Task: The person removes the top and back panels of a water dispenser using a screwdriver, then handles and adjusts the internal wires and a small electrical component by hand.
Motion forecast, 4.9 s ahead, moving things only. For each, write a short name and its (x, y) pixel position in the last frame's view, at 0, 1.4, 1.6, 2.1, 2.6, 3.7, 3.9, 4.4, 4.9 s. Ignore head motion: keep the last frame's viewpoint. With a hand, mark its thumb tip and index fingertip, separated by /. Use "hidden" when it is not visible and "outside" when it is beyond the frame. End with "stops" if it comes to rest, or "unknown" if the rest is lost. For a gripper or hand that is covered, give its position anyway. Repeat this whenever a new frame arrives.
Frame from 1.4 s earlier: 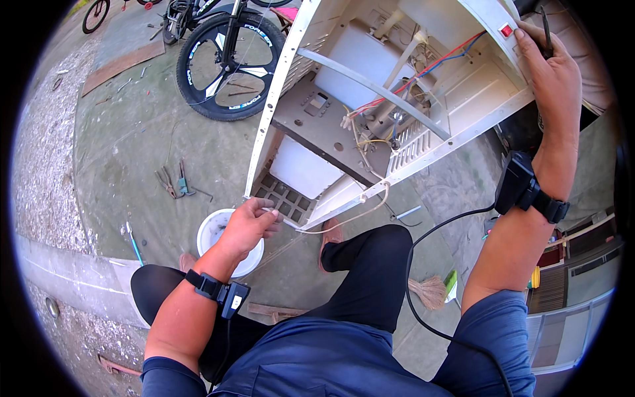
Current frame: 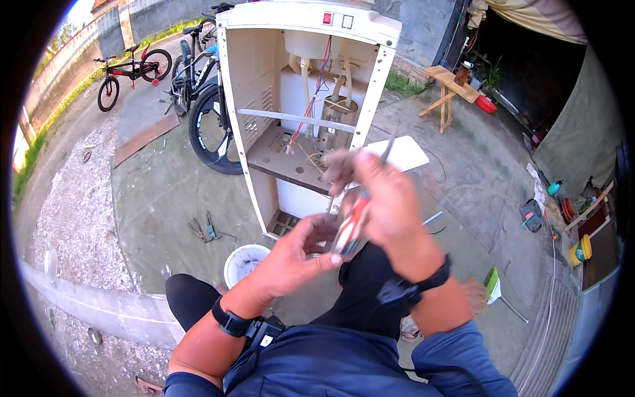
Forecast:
white water dispenser: (303, 129) (309, 121) (316, 119) (346, 122) (359, 128) (322, 133) (314, 124) (328, 115) (294, 107)
red-handled screwdriver: (354, 218) (218, 121) (224, 117) (271, 148) (280, 161) hidden hidden (215, 107) (181, 144)
left hand: (337, 255)/(331, 222) (238, 128)/(229, 115) (244, 126)/(234, 113) (288, 159)/(279, 138) (302, 171)/(293, 149) (224, 102)/(225, 96) (219, 102)/(220, 96) (232, 112)/(230, 104) (206, 148)/(201, 138)
right hand: (361, 149)/(328, 158) (369, 108)/(389, 76) (384, 109)/(394, 87) (431, 112)/(435, 101) (445, 126)/(445, 118) (422, 109)/(415, 110) (405, 93)/(401, 94) (368, 127)/(376, 98) (356, 94)/(360, 88)

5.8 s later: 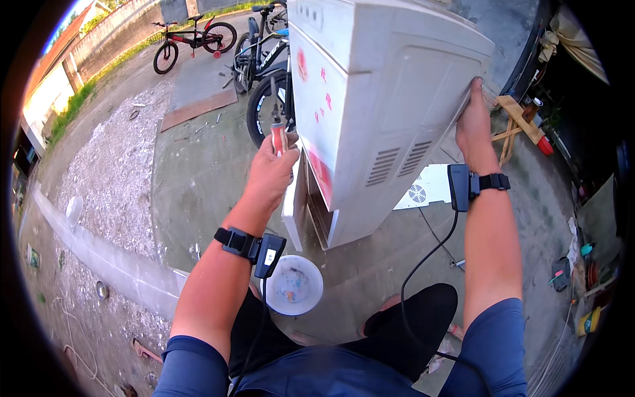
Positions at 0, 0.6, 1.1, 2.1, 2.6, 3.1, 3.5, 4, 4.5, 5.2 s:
white water dispenser: (367, 124) (371, 131) (373, 138) (366, 148) (387, 157) (356, 151) (384, 143) (378, 142) (381, 126) (383, 120)
red-handled screwdriver: (278, 136) (285, 176) (280, 198) (223, 175) (222, 178) (219, 181) (205, 192) (234, 179) (307, 74) (295, 66)
left hand: (297, 151)/(294, 138) (302, 187)/(296, 178) (290, 205)/(275, 198) (235, 181)/(229, 176) (232, 186)/(228, 179) (230, 188)/(223, 184) (218, 186)/(217, 189) (247, 179)/(247, 176) (322, 79)/(315, 69) (312, 72)/(304, 60)
right hand: (478, 80)/(458, 76) (458, 135)/(450, 132) (452, 144)/(443, 142) (474, 130)/(465, 128) (490, 154)/(480, 152) (525, 82)/(514, 69) (489, 28)/(488, 18) (471, 38)/(476, 24) (464, 38)/(465, 27) (460, 37)/(462, 27)

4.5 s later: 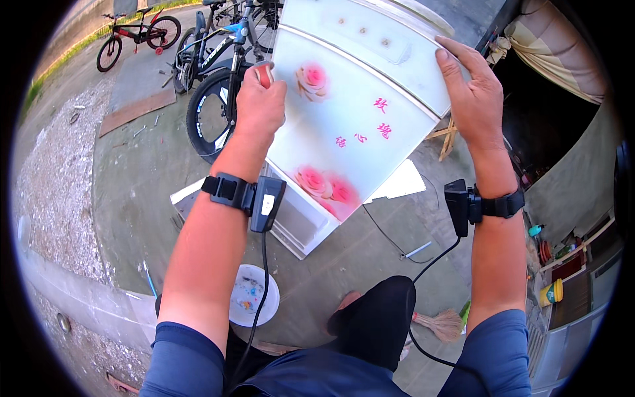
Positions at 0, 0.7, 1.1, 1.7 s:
white water dispenser: (342, 134) (345, 128) (346, 126) (354, 143)
red-handled screwdriver: (263, 75) (250, 66) (388, 143) (356, 182)
left hand: (279, 81)/(271, 70) (267, 73)/(259, 60) (404, 161)/(373, 134) (365, 182)/(345, 170)

